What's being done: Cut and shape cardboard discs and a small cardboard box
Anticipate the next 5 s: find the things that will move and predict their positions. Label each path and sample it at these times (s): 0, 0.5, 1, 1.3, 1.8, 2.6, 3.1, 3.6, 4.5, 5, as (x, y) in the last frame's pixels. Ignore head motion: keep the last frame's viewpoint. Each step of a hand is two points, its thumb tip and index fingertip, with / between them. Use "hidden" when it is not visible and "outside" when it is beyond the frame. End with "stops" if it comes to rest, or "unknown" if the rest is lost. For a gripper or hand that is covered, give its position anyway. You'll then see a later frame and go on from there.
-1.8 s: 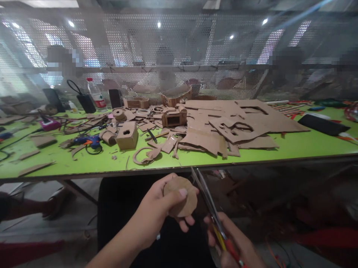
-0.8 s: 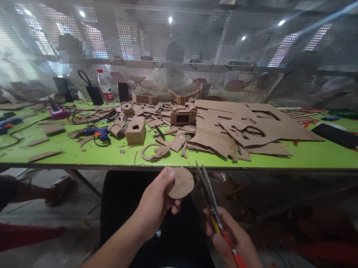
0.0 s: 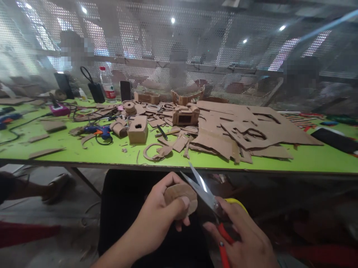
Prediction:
round cardboard disc: (181, 200) (161, 178) (128, 137) (124, 139) (122, 139) (93, 140) (77, 129) (128, 140) (150, 148) (151, 149)
red and yellow scissors: (218, 211) (225, 143) (223, 139) stops
thin cardboard ring: (154, 152) (154, 152) (154, 152) (154, 152) (154, 152) (154, 152) (154, 152) (157, 142) (198, 133) (198, 133)
left hand: (195, 198)/(184, 195) (172, 170)/(165, 172) (140, 137)/(136, 138) (136, 135)/(134, 137) (137, 136)/(133, 138) (102, 132)/(97, 132) (88, 129)/(82, 126) (136, 141)/(136, 141) (150, 150)/(152, 142) (142, 148)/(146, 147)
right hand: (209, 220)/(210, 199) (221, 146)/(224, 136) (168, 145)/(172, 137) (158, 151)/(160, 149) (197, 119)/(196, 120) (179, 151)/(172, 151) (183, 135)/(181, 137) (155, 154)/(158, 139) (159, 125)/(162, 124) (155, 124)/(157, 125)

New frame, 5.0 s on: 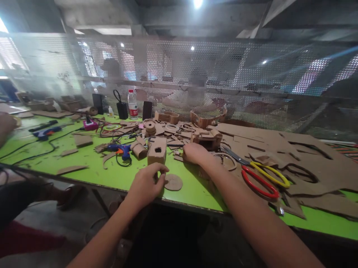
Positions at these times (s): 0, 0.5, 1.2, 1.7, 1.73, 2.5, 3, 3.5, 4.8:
round cardboard disc: (173, 182) (173, 182) (173, 182) (173, 182) (173, 182) (174, 177) (175, 175) (177, 177) (183, 176)
slim yellow craft knife: hidden (190, 149) (199, 190) hidden hidden hidden (229, 180) (233, 183) (239, 179)
left hand: (163, 174)/(168, 174) (168, 180)/(172, 180) (176, 172)/(185, 170) (174, 202)/(177, 190) (174, 202)/(177, 190) (171, 194)/(177, 192) (170, 190)/(177, 191) (170, 192)/(177, 193) (175, 194)/(187, 189)
right hand: (177, 146)/(179, 147) (187, 140)/(191, 148) (189, 171)/(181, 174) (197, 175)/(193, 174) (196, 176)/(194, 177) (188, 184)/(189, 188) (193, 188)/(191, 191) (195, 188)/(193, 191) (202, 188)/(199, 191)

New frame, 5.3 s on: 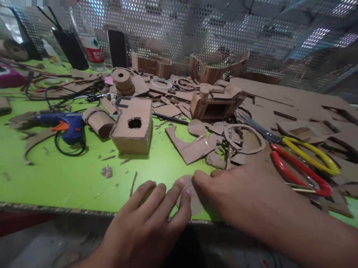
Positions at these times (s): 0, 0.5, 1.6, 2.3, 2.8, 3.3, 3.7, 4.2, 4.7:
round cardboard disc: (189, 195) (194, 192) (202, 195) (204, 200) stops
slim yellow craft knife: (296, 188) (301, 183) (298, 180) (326, 208) (322, 200) (291, 175) (282, 169) (313, 190) (340, 217)
left hand: (171, 211)/(189, 199) (169, 205)/(193, 193) (173, 203)/(195, 192) (180, 205)/(198, 200) (179, 206)/(200, 200) (171, 206)/(201, 195) (174, 205)/(200, 195) (173, 205)/(199, 194) (177, 207)/(201, 196)
right hand: (215, 186)/(207, 190) (219, 183)/(212, 188) (217, 181)/(213, 186) (225, 191)/(217, 196) (226, 194)/(217, 198) (219, 185)/(219, 191) (214, 183)/(212, 188) (224, 186)/(217, 190) (226, 189)/(218, 194)

